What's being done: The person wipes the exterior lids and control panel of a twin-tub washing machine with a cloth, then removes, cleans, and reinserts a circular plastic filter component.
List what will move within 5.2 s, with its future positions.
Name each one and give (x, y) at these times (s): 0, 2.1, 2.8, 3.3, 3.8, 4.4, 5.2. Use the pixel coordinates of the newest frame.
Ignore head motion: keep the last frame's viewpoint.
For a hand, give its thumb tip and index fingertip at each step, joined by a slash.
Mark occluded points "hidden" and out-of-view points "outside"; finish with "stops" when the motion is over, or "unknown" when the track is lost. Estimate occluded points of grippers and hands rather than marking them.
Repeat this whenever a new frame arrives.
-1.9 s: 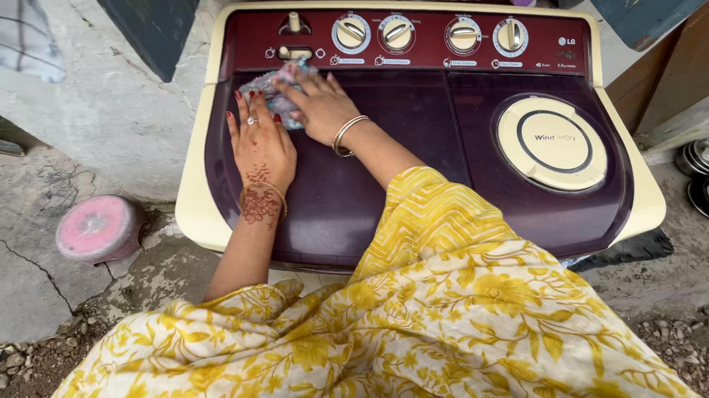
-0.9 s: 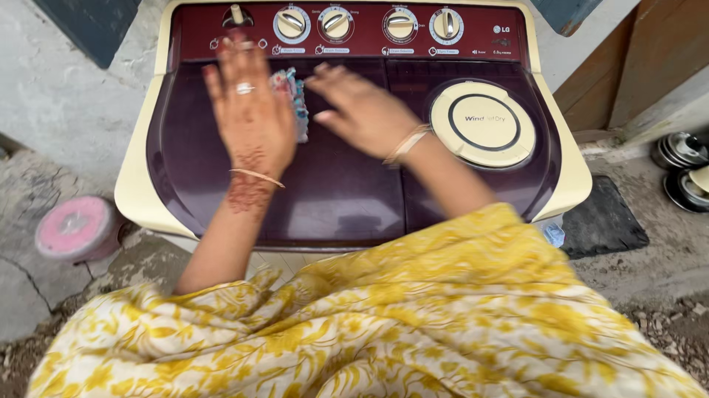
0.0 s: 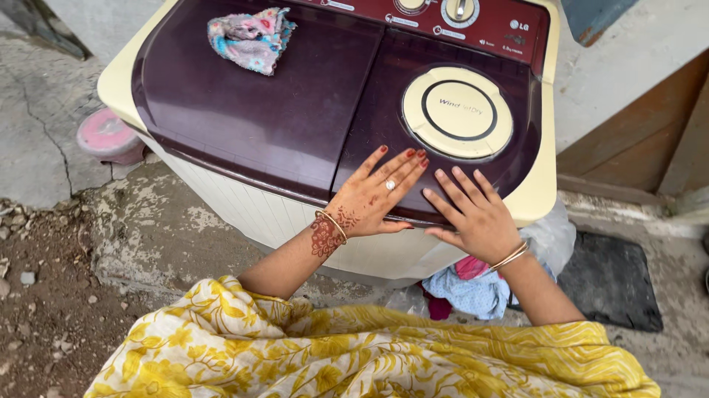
floral cleaning cloth: (251, 40) (251, 40) (251, 40) (251, 40) (251, 40) (251, 40) (225, 54)
maroon spin tub lid: (452, 127) hidden outside stops
round translucent plastic cover: hidden (428, 136) (445, 141) (482, 60) (475, 60) (473, 55) (484, 42)

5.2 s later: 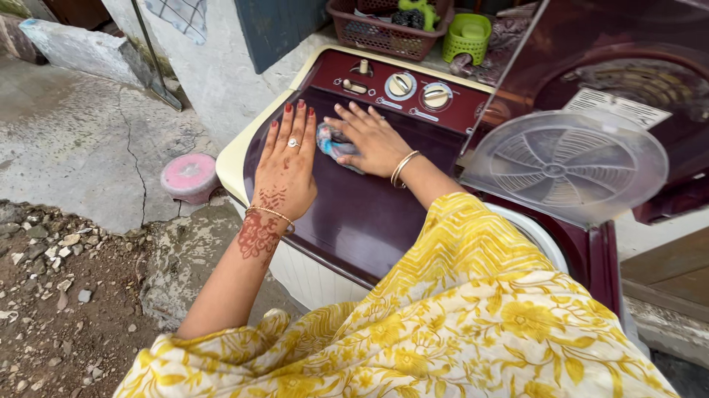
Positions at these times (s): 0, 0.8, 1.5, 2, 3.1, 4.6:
floral cleaning cloth: (336, 144) (411, 151) (618, 146) (558, 149) (562, 119) (512, 190)
left hand: (302, 164)/(309, 111) (382, 163)/(389, 110) (492, 181)/(503, 133) (478, 182)/(499, 138) (474, 180)/(493, 139) (477, 185)/(498, 143)
right hand: (341, 162)/(329, 119) (425, 166)/(407, 148) (592, 162)/(628, 143) (549, 171)/(545, 147) (545, 145)/(546, 120) (495, 203)/(488, 187)

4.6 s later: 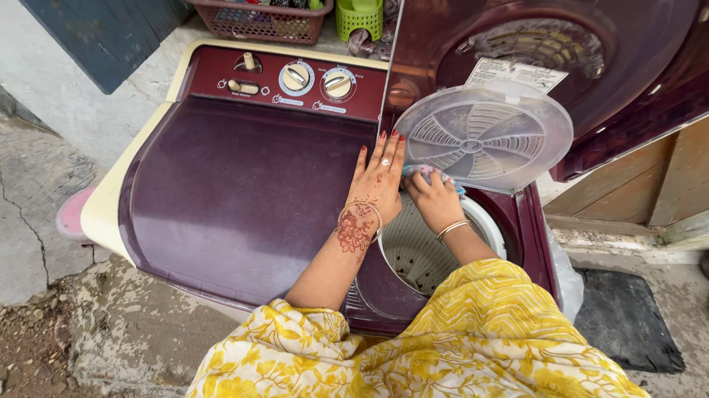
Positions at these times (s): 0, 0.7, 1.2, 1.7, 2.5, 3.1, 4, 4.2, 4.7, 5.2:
floral cleaning cloth: (430, 177) (517, 117) (520, 121) (532, 156) (506, 190) (533, 142) (516, 169) (528, 162) (507, 176) (492, 180)
left hand: (390, 186)/(399, 138) (387, 189)/(391, 138) (387, 189)/(390, 138) (387, 191)/(392, 139) (387, 192)/(404, 140) (436, 144)/(428, 91) (423, 152)/(430, 96) stops
right hand: (416, 195)/(405, 179) (508, 146)/(497, 120) (510, 142)/(504, 117) (520, 171)/(543, 145) (504, 193)/(528, 172) (523, 153)/(549, 130) (521, 170)/(538, 162) (528, 167)/(550, 154) (513, 176)/(532, 173) (498, 178)/(516, 178)

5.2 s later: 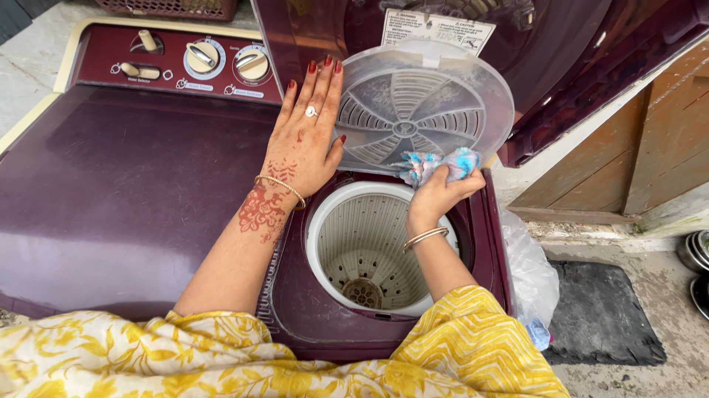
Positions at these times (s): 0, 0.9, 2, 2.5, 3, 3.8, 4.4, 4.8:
floral cleaning cloth: (441, 167) (374, 180) (393, 156) (393, 159) (438, 145) (459, 144) (460, 141) (422, 135)
left hand: (342, 138)/(337, 68) (348, 141)/(345, 70) (327, 139)/(343, 71) stops
right hand: (447, 164)/(467, 162) (392, 176)/(393, 174) (392, 161)/(405, 139) (399, 156)/(412, 138) (435, 152)/(453, 137) (455, 148)/(477, 130) (454, 147)/(476, 130) (413, 147)/(428, 122)

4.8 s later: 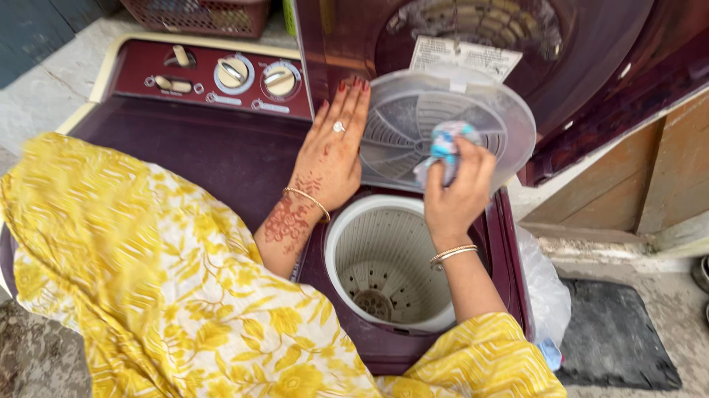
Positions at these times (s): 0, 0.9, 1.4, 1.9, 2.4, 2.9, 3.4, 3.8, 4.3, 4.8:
floral cleaning cloth: (448, 149) (437, 121) (455, 129) (437, 128) (401, 135) (387, 135) (391, 139) (385, 102) (390, 122) (384, 159)
round translucent plastic cover: (436, 139) (429, 142) (420, 147) (417, 136) (412, 137) (411, 137) (413, 135) (412, 134) (415, 133) (410, 142)
left hand: (350, 153)/(363, 88) (343, 159)/(357, 92) (351, 151)/(362, 100) (345, 153)/(352, 89) stops
right hand: (438, 160)/(454, 137) (437, 142)/(437, 113) (455, 161)/(449, 132) (433, 148)/(434, 124) (398, 155)/(395, 131) (382, 154)/(378, 128) (385, 157)/(381, 132) (383, 130)/(378, 101) (391, 148)/(387, 120) (372, 176)/(371, 151)

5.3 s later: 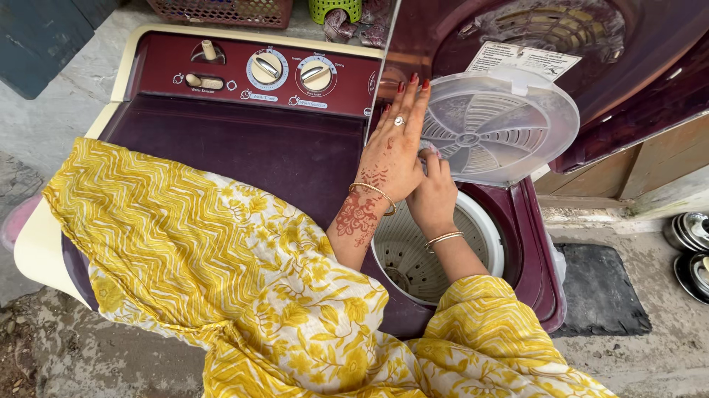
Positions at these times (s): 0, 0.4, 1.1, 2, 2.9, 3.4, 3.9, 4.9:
floral cleaning cloth: (429, 153) (438, 147) (430, 166) (461, 161) (479, 158) (486, 164) (461, 155) (466, 142)
left hand: (416, 152)/(424, 83) (415, 155)/(428, 82) (413, 153)/(429, 81) (406, 148)/(429, 81) (406, 148)/(429, 80) (405, 149)/(429, 80) (407, 149)/(429, 79) (401, 145)/(419, 87)
right hand: (410, 176)/(412, 154) (422, 172)/(427, 152) (424, 181)/(430, 166) (453, 169)/(465, 161) (482, 163)/(496, 152) (487, 164)/(509, 153) (456, 164)/(467, 145) (458, 155)/(470, 132)

